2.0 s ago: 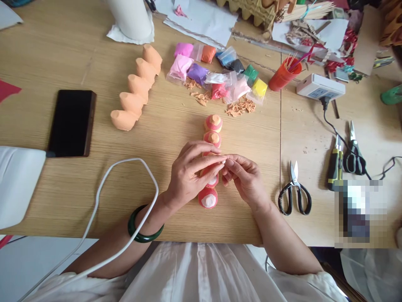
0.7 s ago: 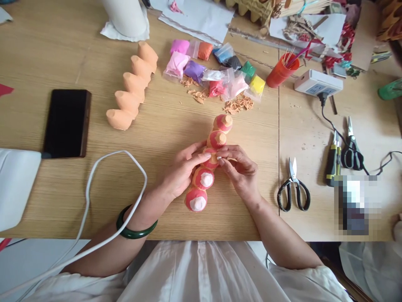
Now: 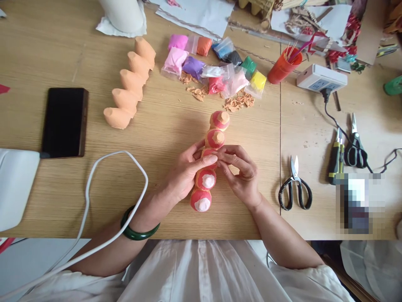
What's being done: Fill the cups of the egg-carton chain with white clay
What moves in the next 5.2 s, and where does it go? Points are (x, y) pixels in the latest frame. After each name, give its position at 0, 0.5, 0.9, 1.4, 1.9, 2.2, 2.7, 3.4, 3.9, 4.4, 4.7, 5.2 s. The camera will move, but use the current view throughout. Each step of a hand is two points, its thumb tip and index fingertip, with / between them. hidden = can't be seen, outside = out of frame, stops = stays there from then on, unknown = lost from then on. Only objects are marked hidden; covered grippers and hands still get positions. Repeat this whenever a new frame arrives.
red and orange egg-carton chain: (210, 160) (212, 154) (212, 155) (216, 152) (214, 153) (213, 154) (216, 153) (214, 153) (214, 153) (220, 154) stops
small lump of white clay: hidden (214, 157) (214, 158) (215, 158) (217, 158) (218, 158) (220, 158) (217, 160) (216, 163) (226, 164) (224, 164) (222, 166)
left hand: (217, 156)/(218, 141) (216, 153)/(215, 130) (219, 157)/(211, 130) (221, 159)/(220, 134) (222, 159)/(217, 134) (219, 157)/(213, 136) (221, 157)/(214, 139) (220, 158)/(215, 137) (218, 155)/(215, 141) (223, 164)/(219, 146) (221, 161)/(219, 148) (224, 165)/(221, 149)
right hand: (217, 161)/(210, 156) (223, 153)/(217, 157) (224, 154)/(218, 158) (226, 153)/(222, 155) (223, 157)/(220, 157) (223, 156)/(219, 157) (227, 153)/(222, 157) (224, 155)/(221, 156) (226, 155)/(219, 158) (230, 149)/(223, 157) stops

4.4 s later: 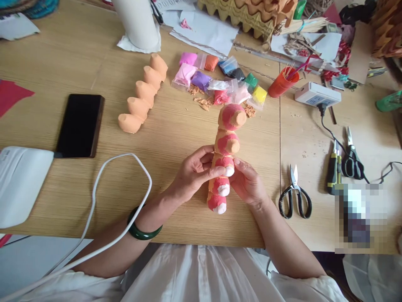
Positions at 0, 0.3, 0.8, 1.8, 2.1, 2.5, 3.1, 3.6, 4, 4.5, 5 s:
small lump of white clay: (229, 169) (227, 170) (225, 171) (221, 172) (219, 172) (217, 173) (225, 170) (224, 170) (228, 168) (227, 167) (225, 167)
left hand: (226, 169)/(223, 153) (225, 167)/(222, 154) (228, 170)/(225, 155) (223, 169)/(226, 158) (227, 172)/(226, 155) (232, 173)/(226, 160) (232, 172)/(232, 155) (230, 175)/(226, 154) (230, 175)/(228, 153) stops
right hand: (233, 156)/(225, 163) (232, 157)/(226, 165) (232, 158)/(227, 165) (231, 161)/(227, 169) (230, 162)/(227, 171) (228, 164)/(227, 173) (235, 158)/(231, 169) (235, 159)/(232, 170) (236, 155)/(228, 163) (232, 157)/(226, 162) (234, 158)/(227, 164)

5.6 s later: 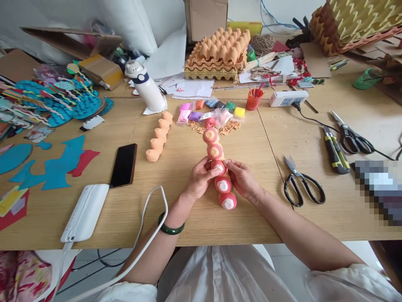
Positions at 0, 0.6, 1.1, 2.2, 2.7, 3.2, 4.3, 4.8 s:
red and orange egg-carton chain: (219, 168) (219, 165) (209, 159) stops
small lump of white clay: (219, 169) (219, 166) (207, 159) (211, 160) stops
left hand: (222, 168)/(219, 158) (214, 160)/(220, 157) (203, 154)/(210, 150) (217, 161)/(213, 149) (218, 163)/(214, 150) (219, 165)/(215, 148) (213, 161)/(216, 152) (215, 162)/(214, 147)
right hand: (223, 160)/(224, 166) (223, 157)/(224, 164) (210, 150)/(215, 156) (214, 152)/(216, 158) (215, 152)/(217, 158) (215, 152)/(217, 159) stops

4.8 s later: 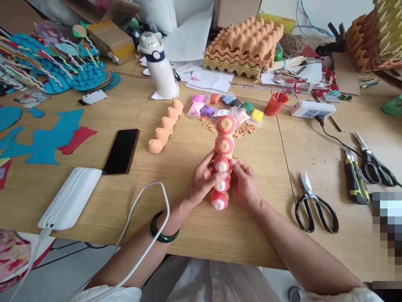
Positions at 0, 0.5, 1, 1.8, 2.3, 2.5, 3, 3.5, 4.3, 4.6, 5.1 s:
red and orange egg-carton chain: (222, 164) (225, 163) (226, 163) (220, 165) (217, 168) (216, 170) (223, 165) (222, 166) stops
small lump of white clay: (221, 167) (228, 166) (230, 168) (223, 172) (216, 174) (214, 174) (226, 166) (223, 167) (223, 171) (222, 170) (219, 172)
left hand: (227, 169)/(227, 150) (221, 166)/(222, 149) (226, 170)/(223, 152) (221, 167)/(221, 159) (222, 170)/(222, 159) (220, 168)/(219, 162) (227, 173)/(223, 148) (229, 171)/(224, 148) (226, 171)/(220, 150) (226, 170)/(220, 151) (220, 165)/(221, 153)
right hand: (230, 159)/(228, 168) (232, 156)/(226, 163) (233, 157)/(232, 167) (229, 160)/(228, 170) (224, 164)/(225, 173) (222, 164)/(224, 174) (230, 155)/(225, 162) (229, 157)/(225, 164) (230, 159)/(230, 171) stops

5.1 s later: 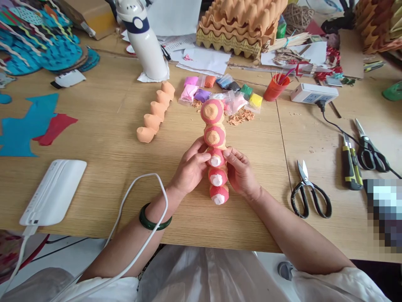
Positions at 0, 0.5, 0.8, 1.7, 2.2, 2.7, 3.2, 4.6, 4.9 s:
small lump of white clay: (215, 160) (212, 162) (219, 160) (224, 157) (221, 155) (219, 154) (217, 158) (212, 161) (221, 155)
left hand: (216, 153)/(218, 140) (219, 152)/(217, 143) (212, 150)/(217, 141) (221, 156)/(220, 140) (221, 154)/(213, 124) (226, 158)/(213, 125) (225, 159)/(213, 123) (219, 152)/(216, 128) (217, 153)/(218, 128)
right hand: (224, 148)/(225, 161) (221, 150)/(223, 161) (225, 146)/(226, 157) (227, 143)/(224, 153) (228, 145)/(222, 151) (227, 146)/(227, 158) (226, 146)/(226, 159) (221, 150)/(223, 161) (226, 144)/(223, 153)

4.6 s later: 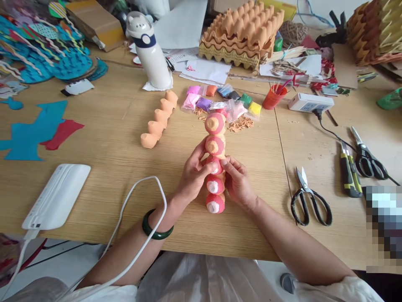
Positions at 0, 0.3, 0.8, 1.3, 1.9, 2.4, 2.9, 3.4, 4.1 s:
red and orange egg-carton chain: (215, 164) (220, 162) (218, 160) (221, 162) (219, 162) (215, 166) (214, 173) (214, 179) (209, 182)
clear bag of white clay: (219, 106) (219, 106) (219, 106) (219, 106) (219, 106) (219, 106) (219, 106) (219, 103) (216, 163)
small lump of white clay: (212, 167) (221, 162) (220, 165) (224, 164) (222, 165) (214, 166) (214, 168) (215, 171) hidden
left hand: (219, 158)/(216, 136) (218, 160)/(218, 135) (224, 164)/(215, 132) (214, 157)/(217, 134) (218, 158)/(222, 154) (216, 159)/(214, 147) unknown
right hand: (222, 157)/(224, 168) (226, 151)/(223, 159) (225, 154)/(221, 162) (228, 152)/(223, 159) (226, 155)/(224, 162) (220, 152)/(226, 169) (226, 154)/(230, 161) (225, 93)/(234, 100) (229, 154)/(230, 162)

